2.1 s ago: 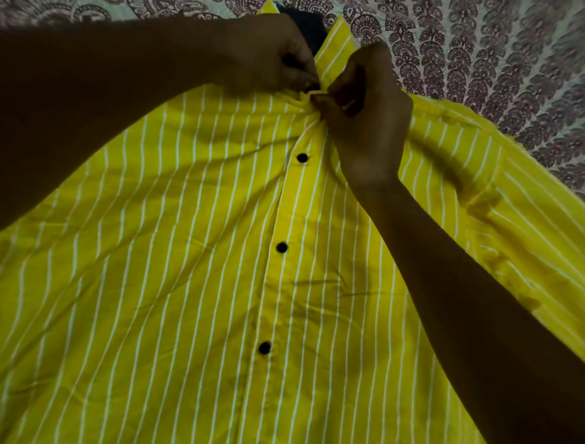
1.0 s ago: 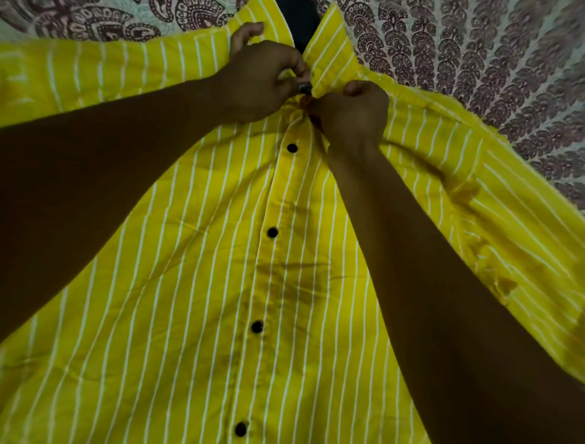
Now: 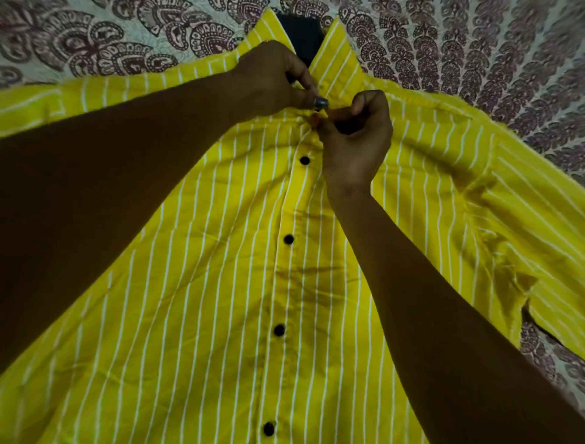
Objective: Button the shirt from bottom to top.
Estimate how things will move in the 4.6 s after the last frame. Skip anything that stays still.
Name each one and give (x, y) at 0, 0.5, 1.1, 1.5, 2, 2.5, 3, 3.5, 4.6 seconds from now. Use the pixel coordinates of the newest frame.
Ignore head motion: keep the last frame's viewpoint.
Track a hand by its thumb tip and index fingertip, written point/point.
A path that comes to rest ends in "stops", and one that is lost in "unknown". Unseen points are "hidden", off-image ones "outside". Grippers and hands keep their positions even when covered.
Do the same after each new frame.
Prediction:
left hand: (328, 95)/(319, 91) (308, 116)/(307, 105) (301, 109)/(303, 106) (306, 95)/(307, 100) (306, 111)/(273, 88) (279, 83)/(289, 72) (291, 27)/outside (297, 1)/outside (332, 33)/outside
right hand: (316, 124)/(352, 115) (325, 110)/(320, 104) (316, 103)/(320, 102) (315, 111)/(332, 94) (312, 121)/(327, 108) (339, 90)/(363, 74) (383, 53)/(391, 60) (286, 100)/(317, 101) (298, 128)/(303, 124)

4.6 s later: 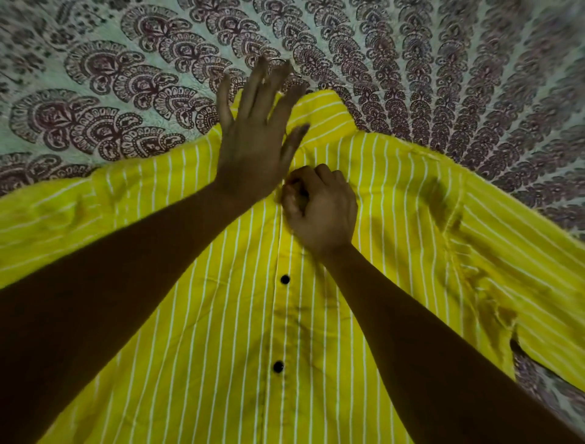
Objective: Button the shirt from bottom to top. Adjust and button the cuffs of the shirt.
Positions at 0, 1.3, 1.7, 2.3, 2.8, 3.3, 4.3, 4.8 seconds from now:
yellow striped shirt: (280, 357) (282, 341) (282, 341) (279, 399) outside outside outside outside
left hand: (306, 117)/(299, 88) (258, 412)/(235, 320) outside outside outside outside outside/(545, 333) (550, 344)/(524, 344)
right hand: (286, 187)/(291, 182) (358, 431)/(383, 354) outside outside outside outside outside outside

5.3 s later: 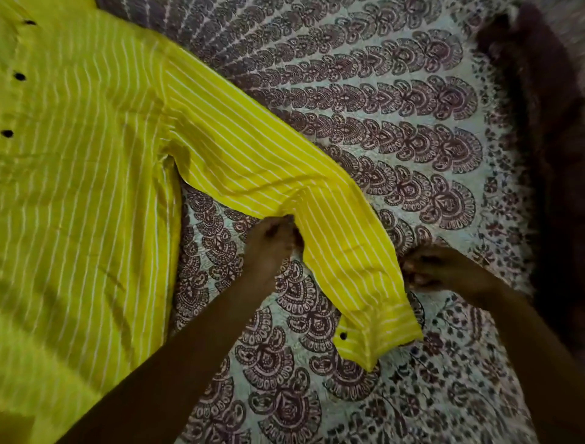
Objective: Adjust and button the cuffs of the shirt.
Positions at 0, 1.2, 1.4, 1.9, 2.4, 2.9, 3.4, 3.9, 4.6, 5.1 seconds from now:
yellow striped shirt: (91, 211) (153, 233) (164, 232) (166, 222) (165, 214) (184, 204) (189, 203) (184, 213) (184, 205) (182, 202)
left hand: (290, 222)/(292, 227) (359, 333)/(376, 323) (384, 263)/(370, 265) (355, 229)/(353, 211) (367, 235)/(368, 218) (373, 234)/(369, 220) (396, 247)/(387, 230) (401, 246)/(387, 229) (395, 244)/(374, 233) (396, 249)/(375, 237)
right hand: (396, 267)/(401, 270) (425, 325)/(422, 312) (443, 282)/(447, 272) (382, 243)/(376, 239) (379, 242)/(375, 237) (395, 253)/(409, 255) (398, 247)/(407, 251) (393, 252)/(396, 254) (396, 244)/(399, 254) (399, 252)/(399, 251)

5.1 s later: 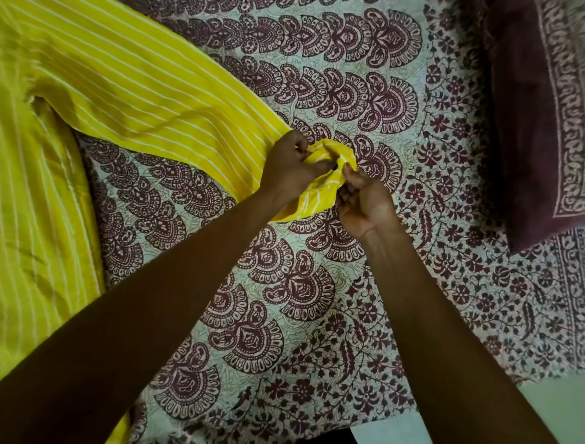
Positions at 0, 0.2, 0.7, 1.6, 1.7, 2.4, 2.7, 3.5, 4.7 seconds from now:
yellow striped shirt: (55, 146) (55, 143) (57, 145) (62, 149) (60, 149) (63, 155) (66, 157) (57, 158) (45, 166)
left hand: (333, 163)/(305, 153) (333, 166)/(303, 154) (333, 170)/(307, 157) (344, 168)/(346, 161) (349, 172)/(346, 166) (350, 167)/(346, 164) (346, 162)/(343, 160) (333, 171)/(340, 154) (321, 177)/(310, 146)
right hand: (339, 167)/(336, 165) (335, 168)/(337, 171) (328, 178)/(333, 170) (345, 178)/(348, 167) (348, 178)/(352, 166) (355, 176)/(363, 158) (348, 177)/(366, 170) (359, 173)/(360, 178) (393, 121)/(380, 124)

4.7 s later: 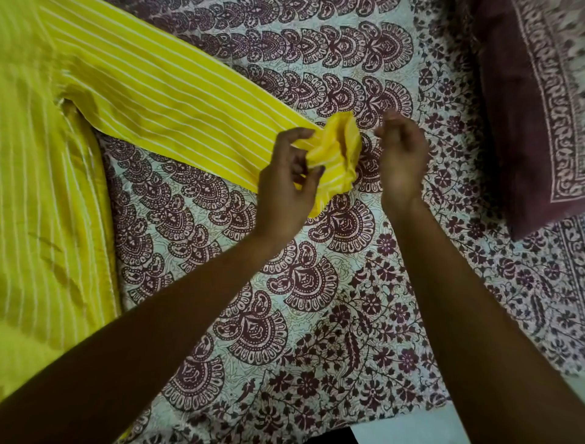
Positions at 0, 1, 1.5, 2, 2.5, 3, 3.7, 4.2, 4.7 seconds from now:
yellow striped shirt: (69, 160) outside stops
left hand: (320, 165)/(310, 134) (321, 174)/(312, 127) (237, 101)/(224, 65) (334, 162)/(336, 127) (224, 138)/(206, 106) (144, 162)/(157, 109) unknown
right hand: (387, 113)/(375, 117) (330, 198)/(366, 162) (328, 199)/(363, 165) (331, 198)/(364, 166) (332, 199)/(364, 162) (267, 207)/(286, 114) unknown

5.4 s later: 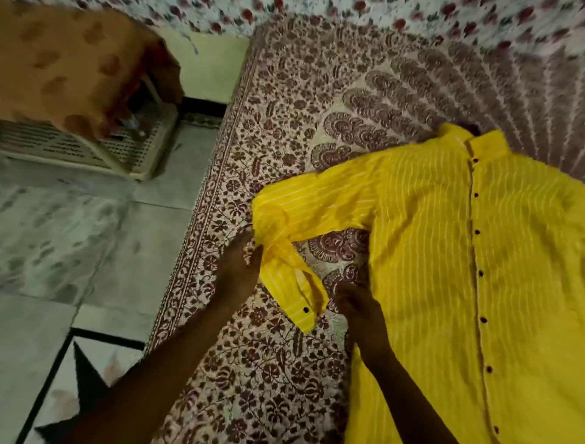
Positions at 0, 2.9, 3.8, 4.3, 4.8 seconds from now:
yellow striped shirt: (475, 288) (417, 236) (419, 266) (433, 274) (447, 257)
left hand: (260, 248)/(256, 235) (188, 267)/(186, 251) (200, 298)/(185, 274) (228, 262)/(237, 250) (230, 197)/(235, 178)
right hand: (334, 299)/(334, 285) (270, 208)/(273, 189) (223, 296)/(220, 294) (285, 256)/(287, 253) (294, 229)/(290, 237)

